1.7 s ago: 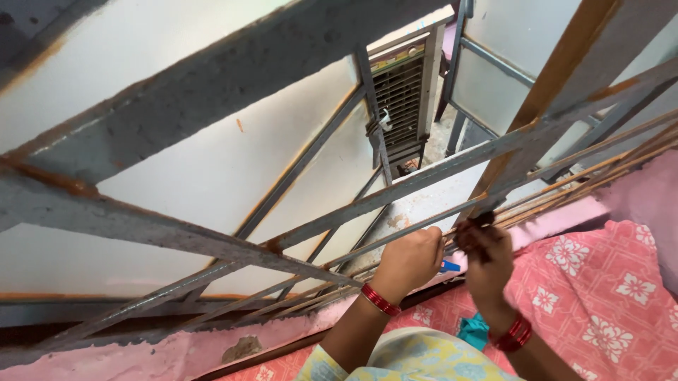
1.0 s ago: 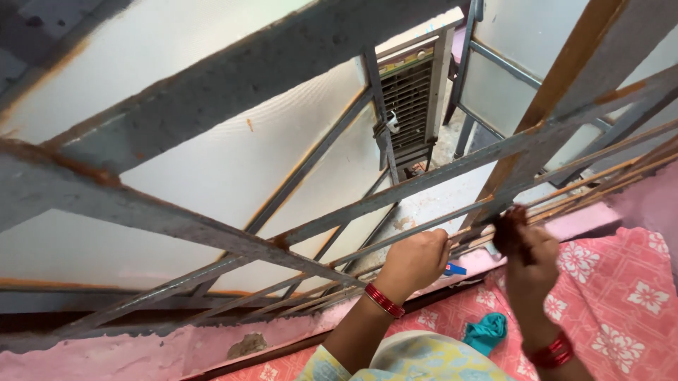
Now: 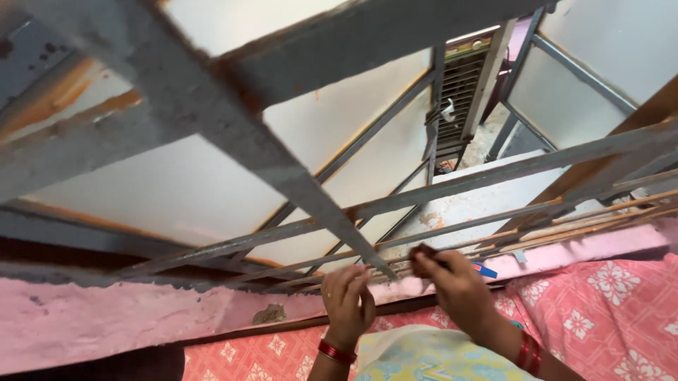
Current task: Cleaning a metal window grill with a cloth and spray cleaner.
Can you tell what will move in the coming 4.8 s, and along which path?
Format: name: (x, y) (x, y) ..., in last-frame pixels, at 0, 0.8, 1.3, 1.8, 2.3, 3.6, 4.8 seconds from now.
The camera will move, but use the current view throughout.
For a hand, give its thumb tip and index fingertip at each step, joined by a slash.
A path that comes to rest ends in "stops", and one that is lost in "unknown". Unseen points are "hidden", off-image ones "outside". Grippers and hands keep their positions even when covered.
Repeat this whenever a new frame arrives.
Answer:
brown cleaning cloth: (424, 260) (506, 245) (393, 275) (539, 256) (397, 276) (431, 259) (437, 245)
left hand: (365, 285)/(371, 274) (374, 279)/(364, 269) (373, 277)/(364, 270) (376, 280)/(366, 273) (378, 278)/(367, 270) (387, 279)/(361, 281) (386, 271)/(366, 280)
right hand: (435, 272)/(423, 252) (512, 260)/(500, 240) (399, 285)/(394, 272) (536, 262)/(538, 251) (408, 283)/(403, 275) (442, 264)/(434, 250) (447, 248)/(442, 244)

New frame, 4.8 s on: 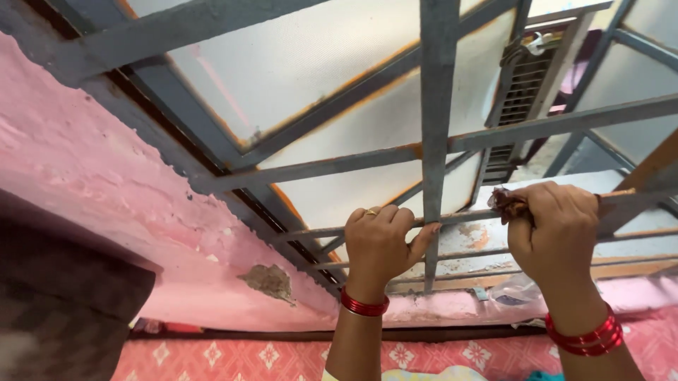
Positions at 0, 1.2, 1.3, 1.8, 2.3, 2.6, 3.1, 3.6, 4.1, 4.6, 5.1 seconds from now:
brown cleaning cloth: (509, 204) (503, 210) (515, 213) (533, 233) (464, 236) (509, 290) (496, 326) (469, 337) (455, 348) (401, 343) (390, 333)
clear spray bottle with blue trigger: (516, 291) (516, 291) (516, 291) (516, 291) (516, 291) (516, 291) (516, 291) (532, 290) (526, 298) (453, 346) (433, 331)
left hand: (435, 223)/(403, 232) (430, 226)/(399, 237) (430, 226)/(399, 237) (439, 229)/(406, 243) (437, 225)/(409, 237) (433, 236)/(419, 229) (504, 350)/(496, 319) (467, 334)/(466, 319) (454, 344)/(453, 330) (402, 337)/(399, 324) (387, 327)/(383, 315)
right hand: (523, 210)/(518, 203) (516, 215)/(510, 202) (515, 222)/(511, 205) (533, 236)/(538, 229) (475, 248)/(472, 235) (506, 299)/(505, 280) (504, 329)/(489, 319) (540, 289)/(572, 271) (517, 290)/(522, 272) (444, 310)/(437, 293) (427, 303)/(427, 293)

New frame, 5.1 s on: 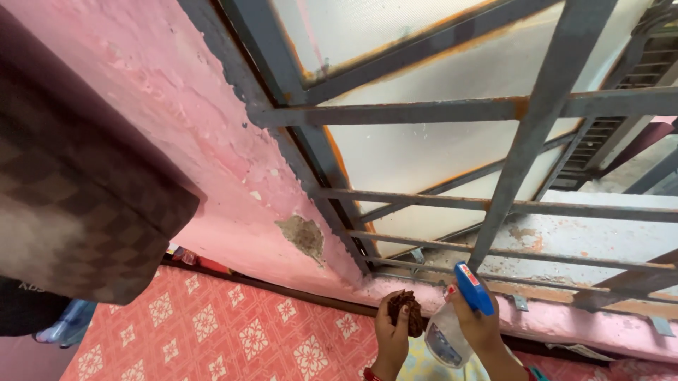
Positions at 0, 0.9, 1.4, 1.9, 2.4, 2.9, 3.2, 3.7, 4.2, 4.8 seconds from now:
brown cleaning cloth: (406, 312) (426, 286) (463, 232) (465, 189) (483, 189) (479, 193) (453, 228) (416, 277) (421, 292) (420, 295)
clear spray bottle with blue trigger: (453, 323) (501, 318) (516, 284) (528, 281) (541, 281) (550, 294) (548, 303) (538, 321) (520, 350) (505, 341)
frosted glass window shutter with grey frame: (450, 122) (450, 122) (450, 122) (453, 108) (457, 110) (465, 108) (458, 124) (458, 124) (449, 142) (466, 146)
left hand: (405, 305)/(403, 293) (427, 279)/(426, 267) (464, 235)/(462, 219) (484, 198)/(477, 177) (484, 195)/(480, 177) (484, 207)/(481, 182) (469, 233)/(463, 227) (413, 272)/(414, 268) (427, 268)/(411, 270) (423, 272)/(411, 278)
right hand: (453, 292)/(456, 282) (524, 262)/(514, 265) (532, 223)/(522, 225) (548, 222)/(531, 224) (556, 232)/(541, 228) (553, 243)/(541, 242) (551, 251)/(541, 250) (545, 274)/(537, 271) (515, 313)/(507, 302) (509, 308)/(504, 299)

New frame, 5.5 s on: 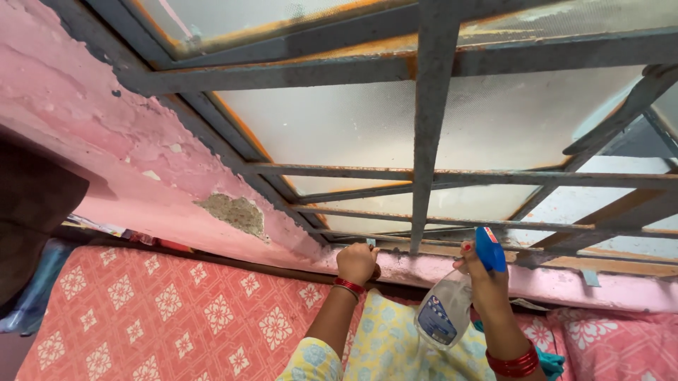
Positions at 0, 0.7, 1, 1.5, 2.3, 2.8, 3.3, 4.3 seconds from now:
brown cleaning cloth: (375, 271) (377, 272) (377, 271) (377, 268) (374, 289) (408, 303) (415, 311) (425, 295)
clear spray bottle with blue trigger: (453, 296) (408, 298) (394, 303) (434, 327) (527, 286) (528, 280) (528, 271) (536, 253)
frosted glass window shutter with grey frame: (408, 116) (424, 116) (423, 115) (421, 106) (416, 116) (418, 121) stops
left hand: (379, 250)/(368, 253) (380, 250)/(371, 253) (377, 249)/(368, 254) (379, 248)/(370, 251) (375, 266)/(370, 272) (409, 279)/(413, 284) (417, 286)/(422, 291) (425, 291)/(436, 280)
right hand: (467, 247)/(466, 245) (394, 267)/(400, 261) (367, 275)/(378, 272) (416, 287)/(420, 278) (532, 286)/(539, 260) (516, 282)/(542, 249) (519, 278)/(548, 264) (426, 300)/(428, 273)

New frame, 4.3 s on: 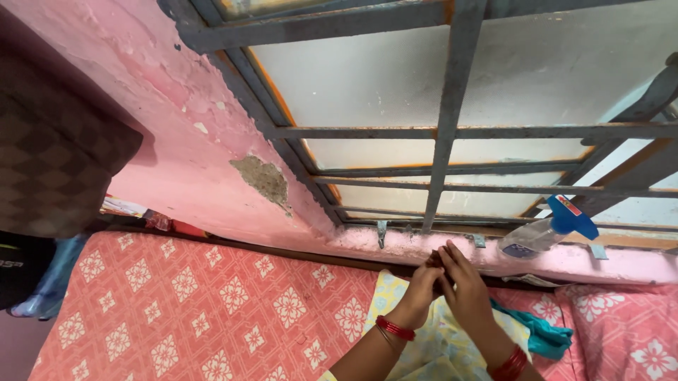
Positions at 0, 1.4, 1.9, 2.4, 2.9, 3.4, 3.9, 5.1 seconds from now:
brown cleaning cloth: (439, 271) hidden (503, 222) (506, 205) (504, 207) (484, 241) (477, 212) (474, 225)
frosted glass window shutter with grey frame: (434, 85) (434, 85) (432, 84) (432, 82) (434, 88) (438, 87) (438, 83) (444, 98)
left hand: (439, 268)/(449, 258) (529, 208)/(544, 176) (609, 149)/(599, 132) (559, 147)/(570, 134) (564, 156)/(571, 145) (561, 164)/(562, 143) (386, 223)/(380, 216) (391, 227)/(385, 233)
right hand: (440, 274)/(441, 248) (492, 205)/(482, 194) (477, 209)/(496, 204) (495, 192)/(512, 192) (494, 191)/(509, 189) (486, 238)/(500, 233) (470, 213)/(483, 208) (464, 225)/(478, 222)

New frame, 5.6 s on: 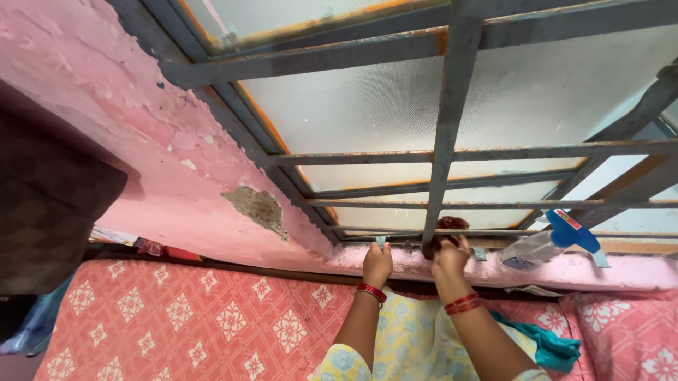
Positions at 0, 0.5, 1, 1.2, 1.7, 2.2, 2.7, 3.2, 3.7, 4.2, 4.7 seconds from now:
brown cleaning cloth: (447, 235) (490, 223) (446, 222) (476, 221) (463, 224) (389, 211) (377, 230) (347, 222) (353, 225) (384, 224) (393, 243)
frosted glass window shutter with grey frame: (434, 106) (430, 104) (433, 107) (434, 105) (442, 98) (443, 92) (452, 100) (463, 100) (459, 105) (441, 104) (421, 101)
left hand: (386, 242)/(380, 248) (386, 242)/(379, 247) (387, 244)/(380, 249) (387, 243)/(381, 248) (386, 243)/(379, 248) (386, 244)/(379, 249) (382, 246)/(371, 241) (378, 243)/(387, 228) (390, 254)/(379, 241) (388, 250)/(381, 255) (374, 266)/(366, 243)
right hand: (443, 240)/(456, 230) (494, 230)/(505, 216) (453, 229)/(450, 223) (479, 220)/(491, 214) (459, 224)/(481, 222) (381, 223)/(372, 216) (364, 246)/(348, 232) (344, 237)/(336, 229) (344, 235)/(344, 225) (385, 237)/(375, 224) (402, 250)/(398, 233)

